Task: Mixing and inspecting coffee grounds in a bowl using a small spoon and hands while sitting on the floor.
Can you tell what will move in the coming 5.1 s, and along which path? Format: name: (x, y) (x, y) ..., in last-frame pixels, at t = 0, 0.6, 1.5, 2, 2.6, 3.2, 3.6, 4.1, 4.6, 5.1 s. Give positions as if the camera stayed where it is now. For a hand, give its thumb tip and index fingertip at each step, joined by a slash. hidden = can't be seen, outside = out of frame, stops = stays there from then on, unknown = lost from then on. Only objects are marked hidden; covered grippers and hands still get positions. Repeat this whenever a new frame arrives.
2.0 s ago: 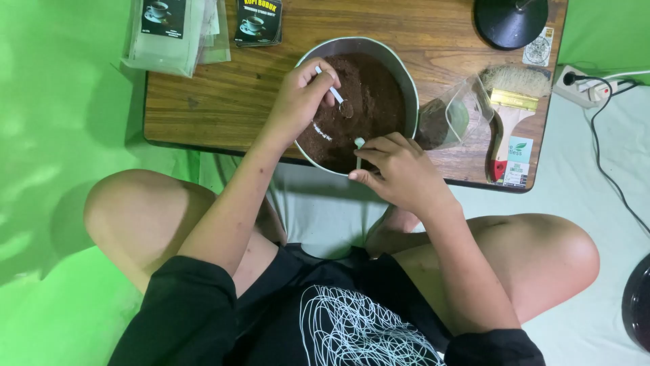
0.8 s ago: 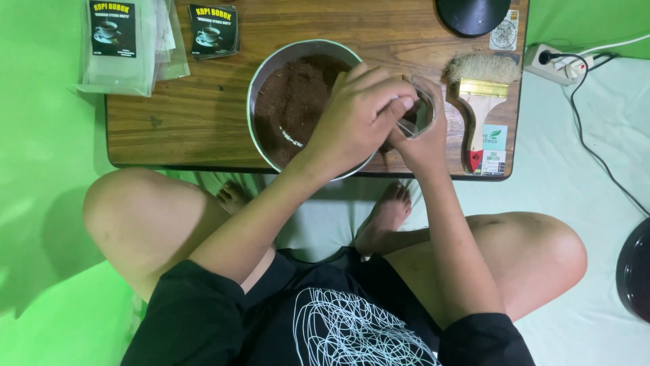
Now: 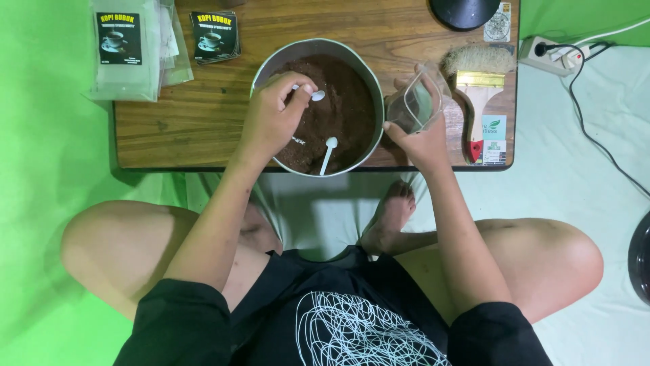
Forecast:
white plastic measuring spoon: (309, 93) (310, 104) (305, 104) (307, 101) (310, 98) (296, 94) (288, 92) (302, 101) (315, 109) (316, 140)
small white plastic spoon: (328, 156) (328, 156) (328, 156) (328, 156) (324, 150) (330, 81) (335, 115) (334, 127) (349, 117) (342, 140)
clear plastic pouch with coffee grounds: (415, 104) (418, 108) (414, 102) (399, 115) stops
left hand: (308, 86)/(316, 92) (307, 105)/(310, 107) (308, 106)/(308, 109) (307, 102)/(306, 106) (306, 96)/(311, 95) (311, 84)/(314, 78) (301, 113)/(299, 116) (315, 134)/(308, 140) (315, 111)/(308, 126) (319, 125)/(315, 142)
right hand: (382, 125)/(422, 71) (394, 120)/(423, 68) (389, 122)/(443, 57) (390, 142)/(389, 149) (334, 159)/(322, 152) (336, 101)/(332, 83) (337, 122)/(338, 122) (339, 134)/(345, 135) (345, 125)/(347, 121) (345, 137)/(348, 133)

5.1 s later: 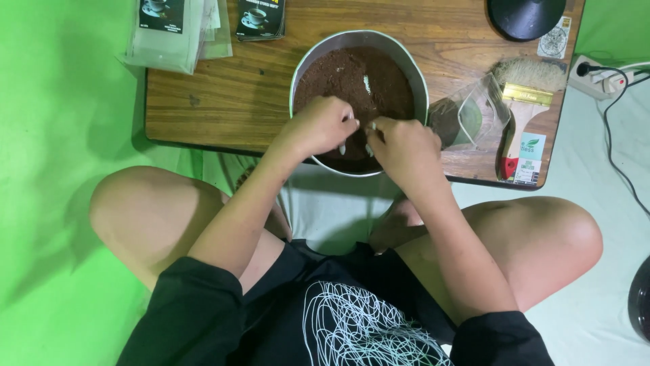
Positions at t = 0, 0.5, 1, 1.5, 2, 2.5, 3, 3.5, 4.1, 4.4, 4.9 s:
white plastic measuring spoon: (345, 134) (356, 91) (359, 97) (357, 99) (355, 102) (353, 105) (346, 99) (346, 93) (341, 88) (344, 98) (343, 91)
small white plastic spoon: (371, 137) (367, 102) (373, 117) (378, 131) (375, 120) (370, 107) (373, 107) (381, 112) (371, 110) (369, 103) (378, 103)
left hand: (351, 119)/(344, 136) (356, 88)/(353, 102) (357, 97)/(361, 99) (340, 121)/(333, 128) (351, 140)/(355, 143) (354, 105)/(349, 109) (350, 96)/(352, 102) (345, 80)/(352, 90) (344, 89)/(347, 94) (343, 94)/(350, 99) (340, 80)/(349, 85)
right hand: (374, 135)/(377, 132) (372, 113)/(368, 107) (382, 120)/(381, 113) (379, 137)/(380, 134) (376, 130)/(376, 131) (367, 114)/(367, 111) (371, 111)/(365, 107) (384, 115)/(374, 105) (376, 115)/(368, 109) (370, 106)/(362, 102) (384, 104)/(371, 96)

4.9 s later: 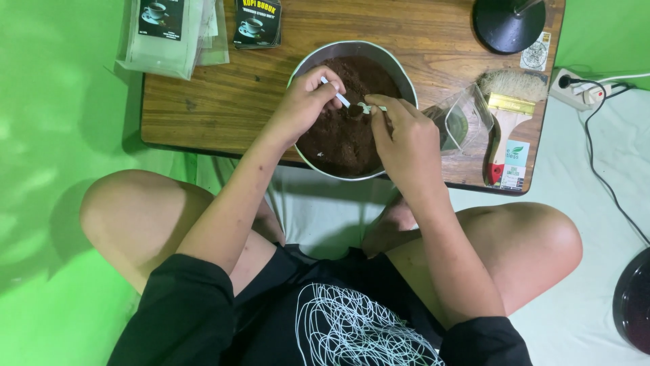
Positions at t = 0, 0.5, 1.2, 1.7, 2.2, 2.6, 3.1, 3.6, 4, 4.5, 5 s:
white plastic measuring spoon: (340, 97) (340, 96) (340, 96) (326, 82) (331, 84) (345, 86) (412, 82) (449, 92) (388, 99) (343, 104) (343, 105)
small white plastic spoon: (374, 108) (371, 110) (366, 113) (365, 136) (364, 156) stops
clear plastic pouch with coffee grounds: (457, 123) (457, 123) (457, 123) (457, 123) (457, 123) (457, 123) (440, 124) (451, 125) (440, 122) (442, 124) (447, 125)
left hand: (336, 85)/(345, 91) (335, 85)/(344, 91) (334, 83)/(342, 91) (320, 71)/(326, 76) (326, 75)/(333, 79) (339, 74)/(344, 81) (406, 66)/(410, 72) (437, 93)/(441, 93) (360, 98)/(358, 102) (347, 104)/(344, 105) (343, 104)/(342, 105)
right hand: (380, 109)/(367, 101) (377, 117)/(365, 103) (369, 122)/(357, 112) (376, 132)/(366, 121) (362, 177)/(361, 152) (429, 153)/(524, 107) (407, 130)/(451, 93) (414, 132)/(468, 89) (397, 132)/(444, 100) (410, 139)/(460, 92) (410, 141)/(467, 85)

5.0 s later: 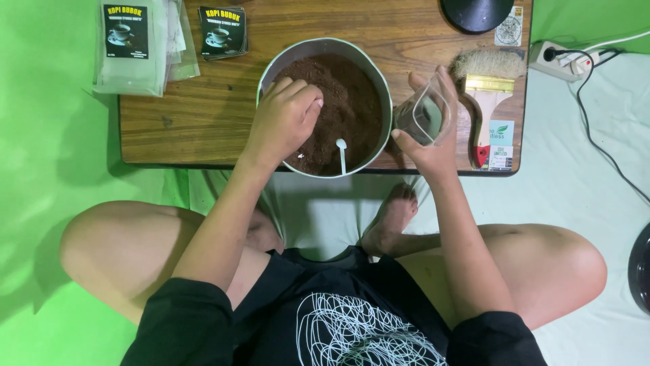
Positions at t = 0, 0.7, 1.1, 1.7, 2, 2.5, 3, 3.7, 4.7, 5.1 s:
white plastic measuring spoon: (319, 102) (322, 105) (321, 103) (321, 104) (321, 104) (320, 106) (317, 118) (316, 92) (325, 85) (328, 83)
small white plastic spoon: (342, 156) (342, 156) (342, 156) (342, 156) (342, 156) (342, 156) (342, 156) (333, 142) (345, 99) (339, 81)
clear plastic pouch with coffee grounds: (422, 113) (428, 109) (443, 113) (447, 113) (427, 106) (423, 106) (426, 116) stops
left hand: (318, 101)/(318, 102) (323, 105)/(322, 106) (322, 103)/(320, 105) (318, 103)/(319, 105) (318, 102)/(318, 104) (317, 105)/(316, 104) (318, 117)/(314, 121) (314, 91)/(313, 94) (328, 101)/(329, 100) (324, 80)/(328, 82)
right hand: (389, 133)/(442, 69) (388, 125)/(422, 86) (404, 124)/(460, 72) (423, 124)/(479, 66) (393, 126)/(444, 69) (397, 128)/(457, 65) (361, 166)/(350, 167) (343, 168)/(337, 151) (346, 110)/(345, 90) (345, 92)/(342, 85)

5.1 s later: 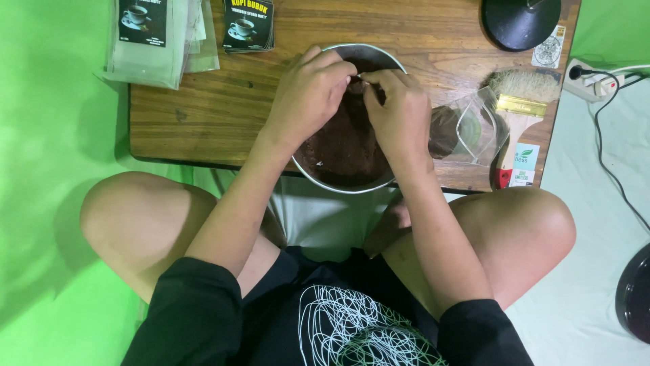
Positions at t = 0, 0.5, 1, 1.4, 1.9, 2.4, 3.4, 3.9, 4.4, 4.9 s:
white plastic measuring spoon: (351, 79) (340, 77) (330, 75) (323, 74) (334, 104) (346, 136) (337, 93) (343, 106) (341, 97) (328, 86)
small white plastic spoon: (364, 78) (371, 121) (365, 127) (366, 94) (374, 122) (362, 132) (367, 100) (365, 111) (373, 110) (374, 110)
left hand: (347, 76)/(351, 79) (324, 111)/(324, 116) (331, 125)/(324, 130) (325, 92)/(325, 88) (327, 119)/(319, 123) (348, 128)/(344, 139) (336, 90)/(334, 94) (343, 106)/(343, 111) (336, 89)/(343, 89) (322, 76)/(329, 77)
right hand: (367, 89)/(365, 82) (377, 124)/(374, 120) (368, 136)/(375, 128) (379, 100)/(380, 101) (378, 132)/(383, 126) (367, 130)/(370, 124) (369, 105)/(372, 99) (367, 118)/(371, 114) (380, 109)/(380, 101) (381, 117)/(382, 109)

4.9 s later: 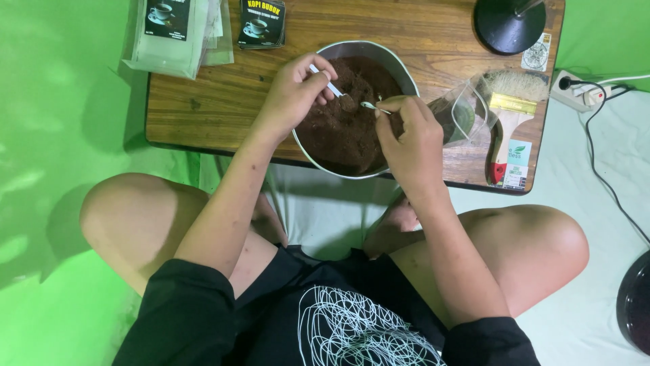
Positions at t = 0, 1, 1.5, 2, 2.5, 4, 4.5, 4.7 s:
white plastic measuring spoon: (332, 87) (334, 86) (363, 80) (433, 79) (448, 89) hidden (338, 121) (340, 121)
small white plastic spoon: (376, 108) (371, 154) (371, 154) (371, 154) (371, 154) (371, 154) (366, 145) (362, 142)
clear plastic pouch with coffee grounds: (458, 115) (458, 115) (458, 115) (443, 109) (442, 112) (449, 112) stops
left hand: (326, 78)/(334, 80) (330, 77)/(335, 81) (356, 70)/(361, 73) (435, 82)/(438, 78) (432, 98)/(444, 92) (327, 103)/(325, 105) (339, 119)/(334, 116) (339, 118)/(332, 118)
right hand: (382, 116)/(383, 108) (399, 153)/(391, 144) (427, 149)/(512, 76) (405, 124)/(444, 84) (408, 123)/(443, 79) (434, 140)/(534, 79) (362, 153)/(364, 133) (351, 154)/(359, 153)

